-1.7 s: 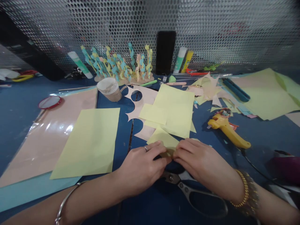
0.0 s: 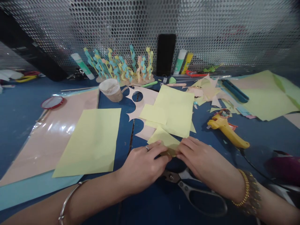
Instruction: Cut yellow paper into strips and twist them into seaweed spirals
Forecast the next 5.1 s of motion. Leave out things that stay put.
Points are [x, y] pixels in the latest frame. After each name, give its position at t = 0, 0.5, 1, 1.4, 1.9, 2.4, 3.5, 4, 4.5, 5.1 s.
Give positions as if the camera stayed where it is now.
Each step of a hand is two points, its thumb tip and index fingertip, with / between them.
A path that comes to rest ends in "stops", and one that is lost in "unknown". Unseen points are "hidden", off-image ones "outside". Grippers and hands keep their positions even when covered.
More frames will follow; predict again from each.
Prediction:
left hand: [165, 161]/[170, 158] [166, 161]/[169, 158] [168, 156]/[165, 156] [166, 157]/[164, 155] [165, 160]/[171, 155] [167, 158]/[169, 154] [168, 154]/[165, 155] [166, 156]/[166, 154] [165, 158]/[166, 153] [165, 157]/[165, 150]
right hand: [182, 155]/[180, 159] [178, 159]/[177, 161] [180, 158]/[176, 159] [178, 156]/[178, 160] [178, 152]/[177, 156] [179, 155]/[176, 158] [177, 159]/[175, 159] [177, 156]/[174, 158] [182, 160]/[173, 157] [181, 159]/[171, 153]

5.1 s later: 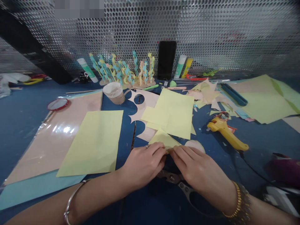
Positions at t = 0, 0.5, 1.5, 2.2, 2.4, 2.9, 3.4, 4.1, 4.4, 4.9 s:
small yellow paper piece: [165, 141] [165, 140] [165, 140] [163, 139] [163, 139] [162, 136] [161, 135] [159, 136] [158, 138] [160, 132]
left hand: [166, 158]/[166, 152] [165, 157]/[167, 151] [163, 156]/[166, 151] [161, 159]/[164, 150] [160, 157]/[164, 149] [158, 155]/[162, 148] [158, 153]/[164, 145] [158, 153]/[160, 149] [156, 150]/[157, 150] [156, 139]/[156, 142]
right hand: [181, 160]/[172, 154] [181, 160]/[171, 150] [180, 161]/[169, 155] [177, 157]/[167, 148] [177, 157]/[167, 147] [174, 153]/[167, 144] [173, 150]/[165, 140] [168, 148]/[161, 140] [170, 143]/[162, 138] [167, 140]/[163, 139]

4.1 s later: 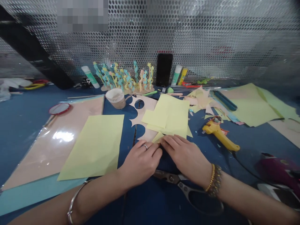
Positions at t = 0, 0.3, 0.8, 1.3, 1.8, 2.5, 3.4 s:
small yellow paper piece: [158, 138] [158, 140] [159, 135] [181, 98] [190, 77] [180, 82] [174, 86]
left hand: [158, 154]/[160, 151] [156, 152]/[157, 152] [156, 141]/[156, 144] [172, 113]/[168, 120] [186, 88]/[181, 99] [180, 92]/[178, 101] [177, 94]/[178, 99]
right hand: [167, 150]/[161, 142] [169, 145]/[162, 140] [166, 142]/[163, 141] [203, 98]/[191, 91] [186, 84]/[182, 93] [181, 85]/[181, 92] [176, 88]/[175, 91]

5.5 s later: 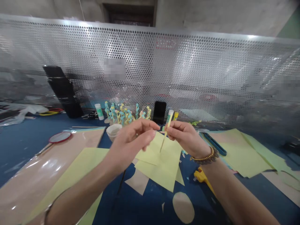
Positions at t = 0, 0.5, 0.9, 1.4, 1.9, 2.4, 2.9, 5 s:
small yellow paper piece: [165, 135] [166, 128] [169, 140] [173, 151] [174, 150] [163, 149] [157, 155] [167, 173]
yellow hot glue gun: [202, 177] [202, 177] [202, 177] [202, 177] [202, 177] [202, 177] [217, 177] hidden
left hand: [151, 141]/[155, 135] [162, 137]/[163, 136] [162, 147]/[168, 145] [167, 155]/[174, 156] [176, 152]/[176, 153] [163, 149]/[163, 152] [157, 154]/[157, 158] [166, 172]/[166, 175]
right hand: [166, 129]/[168, 136] [164, 130]/[163, 133] [173, 144]/[168, 136] [177, 151]/[176, 153] [179, 154]/[179, 155] [195, 164]/[195, 157] [213, 176]/[219, 182] unknown

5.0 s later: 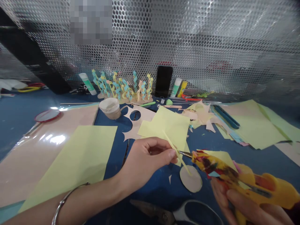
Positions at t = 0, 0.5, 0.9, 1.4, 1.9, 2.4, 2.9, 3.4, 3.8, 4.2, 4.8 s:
small yellow paper piece: [177, 154] [177, 153] [177, 152] [183, 161] [187, 169] [187, 169] [187, 168] [186, 167] [186, 169] stops
yellow hot glue gun: hidden hidden hidden [223, 160] [249, 171] stops
left hand: [176, 152]/[176, 156] [175, 151]/[175, 156] [175, 151]/[175, 156] [180, 155]/[179, 160] [190, 172]/[189, 176] [189, 173]/[189, 177] [190, 173]/[186, 176] [188, 171]/[185, 175] [188, 170]/[184, 176] stops

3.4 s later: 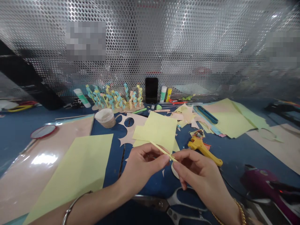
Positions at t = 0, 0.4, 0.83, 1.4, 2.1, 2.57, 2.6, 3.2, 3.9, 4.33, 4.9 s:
small yellow paper piece: [169, 156] [169, 156] [170, 157] [170, 157] [172, 158] [174, 163] [175, 163] [176, 167] [175, 166] [175, 165] [171, 160]
left hand: [170, 157]/[168, 161] [170, 157]/[168, 162] [170, 156]/[167, 162] [171, 156]/[168, 161] [171, 157]/[170, 156] [173, 162]/[173, 162] [173, 162]/[174, 162] [174, 164]/[175, 165] [174, 163]/[173, 164] [173, 162]/[172, 164] [172, 159]/[171, 161]
right hand: [173, 162]/[170, 162] [175, 165]/[171, 160] [175, 166]/[171, 160] [178, 165]/[176, 163] [180, 164]/[176, 163] [176, 161]/[176, 168] [176, 161]/[177, 169] [174, 173]/[179, 172] [173, 171]/[177, 170] [173, 170]/[177, 170] [175, 165]/[174, 167]

